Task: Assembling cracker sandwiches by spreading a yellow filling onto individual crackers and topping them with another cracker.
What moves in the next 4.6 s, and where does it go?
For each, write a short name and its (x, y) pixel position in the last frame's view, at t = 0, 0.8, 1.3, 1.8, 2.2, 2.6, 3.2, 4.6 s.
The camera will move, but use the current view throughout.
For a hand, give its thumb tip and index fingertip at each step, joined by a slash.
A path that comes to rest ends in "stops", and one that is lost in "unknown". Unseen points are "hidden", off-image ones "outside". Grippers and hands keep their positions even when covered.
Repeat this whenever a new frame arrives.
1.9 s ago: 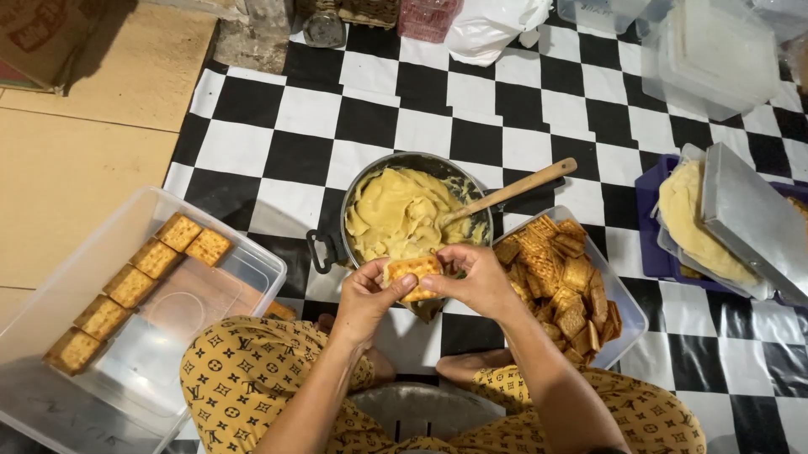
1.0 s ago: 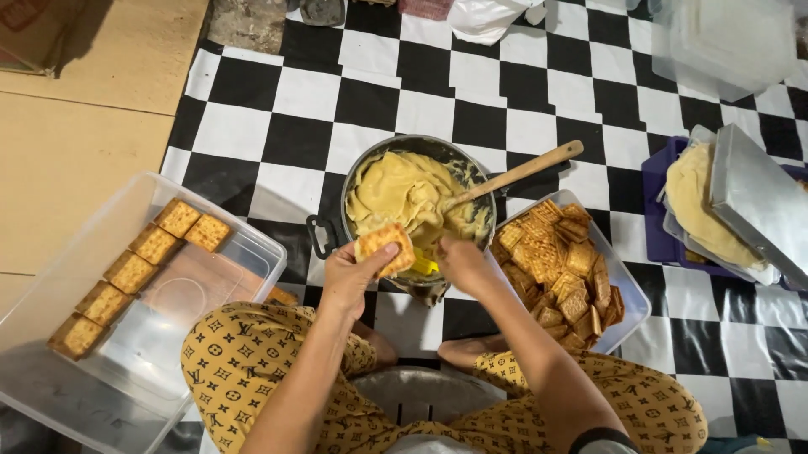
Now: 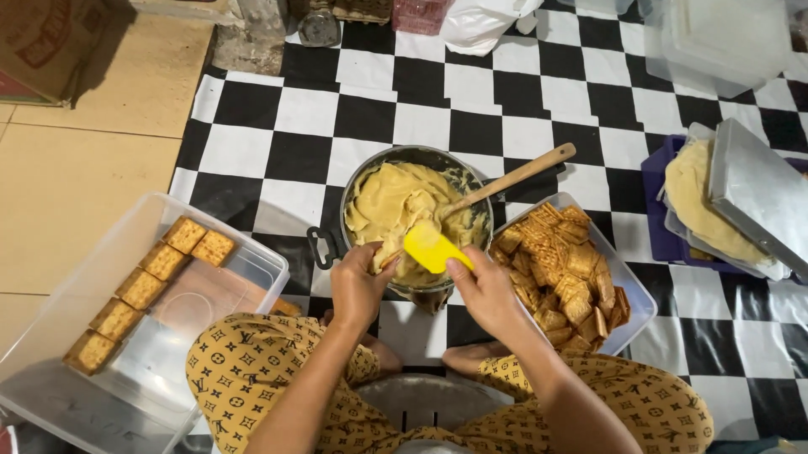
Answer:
yellow spatula: (438, 251) (426, 257) (438, 248) (441, 248) (430, 254) (429, 256) (464, 252) (441, 252)
filled cracker sandwich: (386, 255) (391, 266) (399, 261) (398, 261) (393, 261) (393, 262) (385, 257) (401, 268)
left hand: (396, 263)/(380, 243) (398, 271)/(391, 247) (400, 276)/(394, 251) (404, 266)/(394, 251) (403, 270)/(391, 250) (402, 268)/(391, 249) (391, 249)/(375, 247) (408, 279)/(400, 257)
right hand: (449, 263)/(451, 269) (436, 265)/(451, 271) (444, 259)/(460, 265) (449, 255)/(460, 271) (439, 261)/(451, 275) (438, 264)/(449, 274) (473, 257)/(479, 267) (448, 261)/(462, 265)

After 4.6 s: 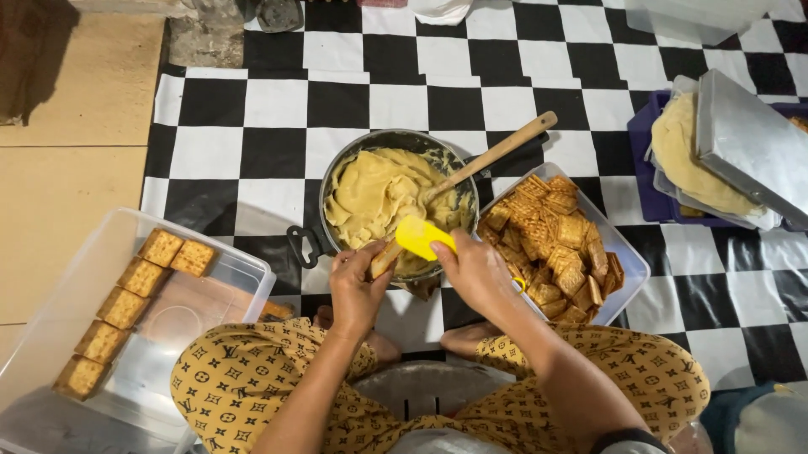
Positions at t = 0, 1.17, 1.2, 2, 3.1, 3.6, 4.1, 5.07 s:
yellow spatula: (425, 238) (411, 250) (411, 250) (474, 234) (452, 237) (490, 254) (417, 246) (469, 237)
left hand: (394, 269)/(383, 248) (394, 266)/(384, 249) (394, 266)/(384, 248) (395, 261)/(383, 246) (391, 253)/(373, 242) (397, 264)/(377, 249) (398, 264)/(384, 247) (395, 254)/(381, 238)
right hand: (432, 247)/(449, 249) (421, 256)/(435, 255) (420, 256)/(434, 256) (480, 240)/(481, 256) (460, 242)/(466, 256) (493, 255)/(510, 264) (425, 249)/(440, 251) (475, 242)/(482, 253)

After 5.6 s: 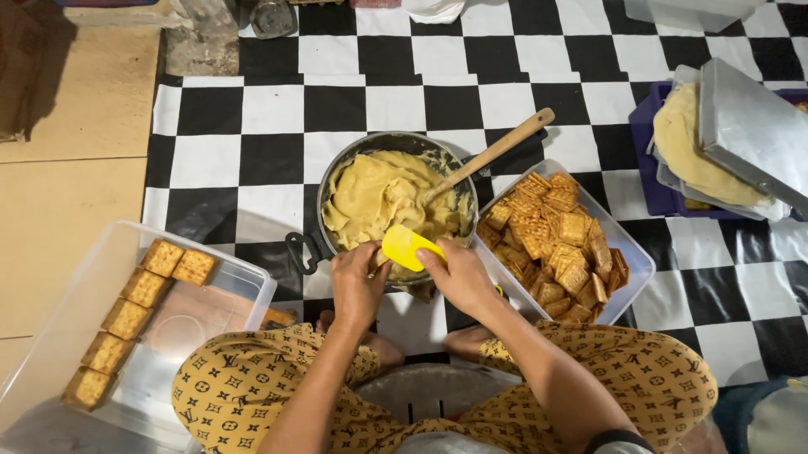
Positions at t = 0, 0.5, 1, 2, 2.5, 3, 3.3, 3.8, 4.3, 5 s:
yellow spatula: (413, 248) (453, 238) (454, 231) (461, 235) (437, 247) (439, 244) (462, 239) (477, 242) (415, 256) (471, 235)
filled cracker sandwich: (380, 256) (386, 249) (386, 261) (391, 260) (391, 261) (397, 263) (384, 254) (382, 262) (382, 265) (378, 257)
left hand: (390, 262)/(381, 249) (396, 254)/(382, 243) (400, 271)/(387, 255) (401, 265)/(387, 245) (402, 268)/(392, 252) (406, 267)/(395, 250) (392, 256)/(375, 246) (395, 268)/(383, 255) (395, 271)/(385, 247) (392, 265)/(370, 246)
right hand: (421, 247)/(436, 267) (459, 241)/(473, 250) (455, 237)/(472, 242) (467, 238)/(478, 246) (441, 252)/(457, 254) (444, 248)/(460, 256) (468, 243)/(478, 255) (478, 247)/(497, 254) (424, 264)/(441, 261) (476, 243)/(486, 252)

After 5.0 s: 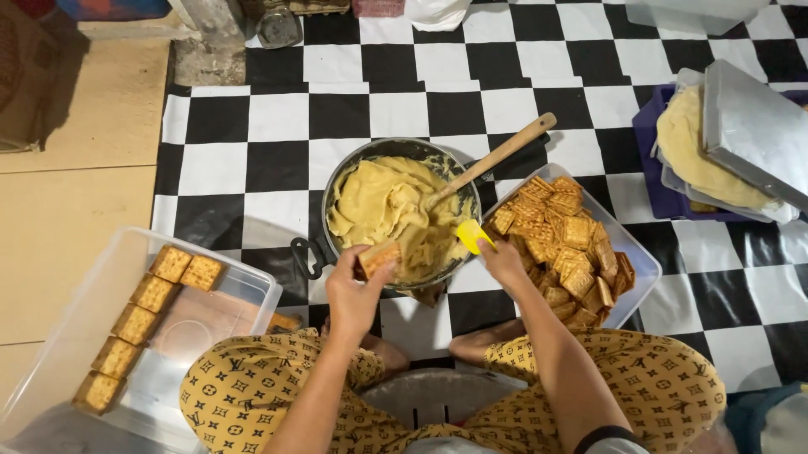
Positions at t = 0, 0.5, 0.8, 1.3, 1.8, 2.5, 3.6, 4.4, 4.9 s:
yellow spatula: (473, 236) (480, 233) (394, 243) (282, 250) (281, 248) (550, 209) (444, 221) (400, 209) (377, 212)
filled cracker sandwich: (379, 259) (369, 268) (118, 326) (195, 305) (193, 288) stops
square cracker: hidden hidden hidden hidden hidden hidden (414, 243) (320, 225) (316, 226)
left hand: (392, 266)/(371, 247) (382, 281)/(364, 259) (136, 304)/(125, 309) (193, 307)/(190, 317) (191, 297)/(186, 303) (126, 302)/(116, 293) (417, 254)/(415, 251) (315, 228)/(311, 226) (312, 229)/(306, 228)
right hand: (478, 243)/(489, 252) (486, 239)/(499, 252) (386, 275)/(398, 255) (284, 271)/(297, 257) (285, 272)/(290, 258) (540, 232)/(562, 220) (422, 249)/(432, 243) (412, 213)/(418, 208) (392, 219)/(387, 210)

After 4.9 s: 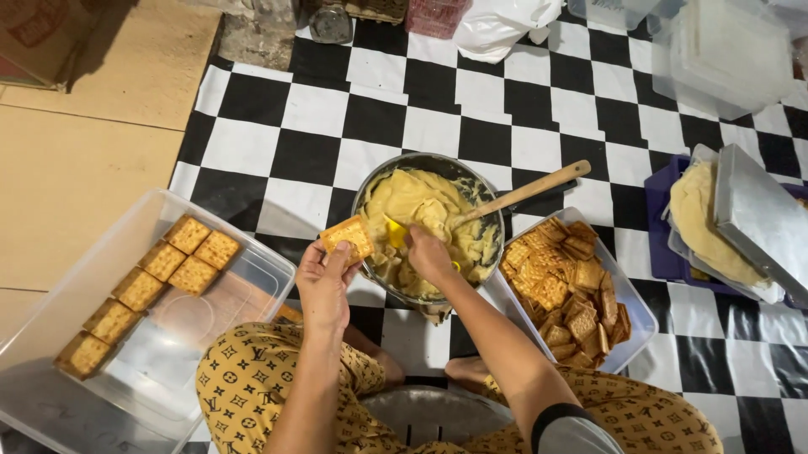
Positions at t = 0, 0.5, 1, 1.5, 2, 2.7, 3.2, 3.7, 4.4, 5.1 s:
yellow spatula: (396, 233) (384, 227) (427, 227) (423, 255) (450, 273) (449, 276) (449, 276) (449, 276) (449, 276) hidden
square cracker: (347, 240) (335, 242) (362, 247) (399, 272) (398, 266) (409, 262) (413, 268) (410, 270) (423, 288) (426, 289)
square cracker: hidden hidden hidden hidden hidden hidden hidden (456, 274) (424, 283) (426, 285)
left hand: (343, 242)/(335, 239) (331, 242)/(322, 237) (354, 247)/(350, 237) (375, 258)/(387, 250) (371, 262)/(383, 258) (391, 256)/(403, 248) (393, 263)/(406, 259) (390, 268)/(400, 255) (429, 283)/(413, 266) (435, 288)/(416, 269)
right hand: (411, 243)/(406, 234) (393, 225)/(388, 231) (434, 222)/(426, 222) (444, 279)/(433, 259) (476, 285)/(465, 273) (561, 264)/(560, 263) (563, 280)/(567, 278) (474, 268)/(474, 263) (435, 293)/(446, 250) (433, 297)/(439, 276)

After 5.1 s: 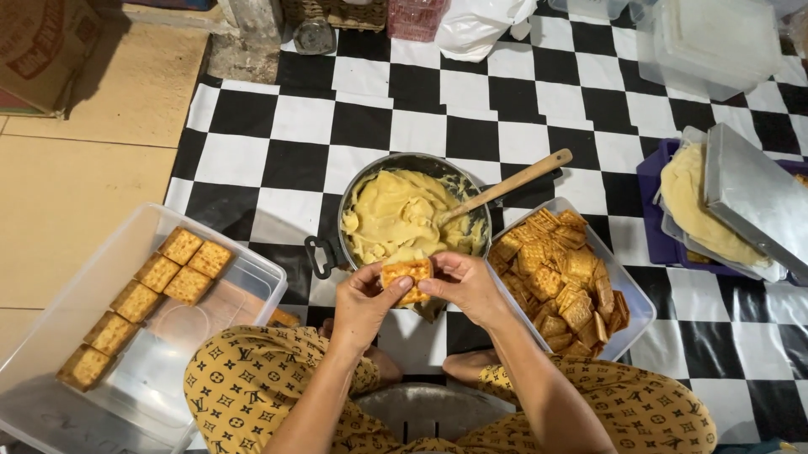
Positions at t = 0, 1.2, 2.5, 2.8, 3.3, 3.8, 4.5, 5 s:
square cracker: (407, 284) (386, 273) (381, 270) (380, 272) (381, 281) (391, 276) stops
square cracker: (407, 280) (383, 269) (387, 274) (387, 276) (385, 283) (395, 280) stops
left hand: (414, 282)/(397, 265) (396, 268)/(382, 266) (399, 281)/(377, 262) (403, 281)/(386, 268) (397, 285)/(386, 261) (398, 290)/(391, 267) stops
right hand: (413, 291)/(420, 270) (438, 280)/(440, 265) (436, 265)/(444, 285) (431, 271)/(444, 290) (416, 278)/(434, 287) (435, 268)/(450, 279) (430, 275)/(445, 281) (435, 265)/(449, 281)

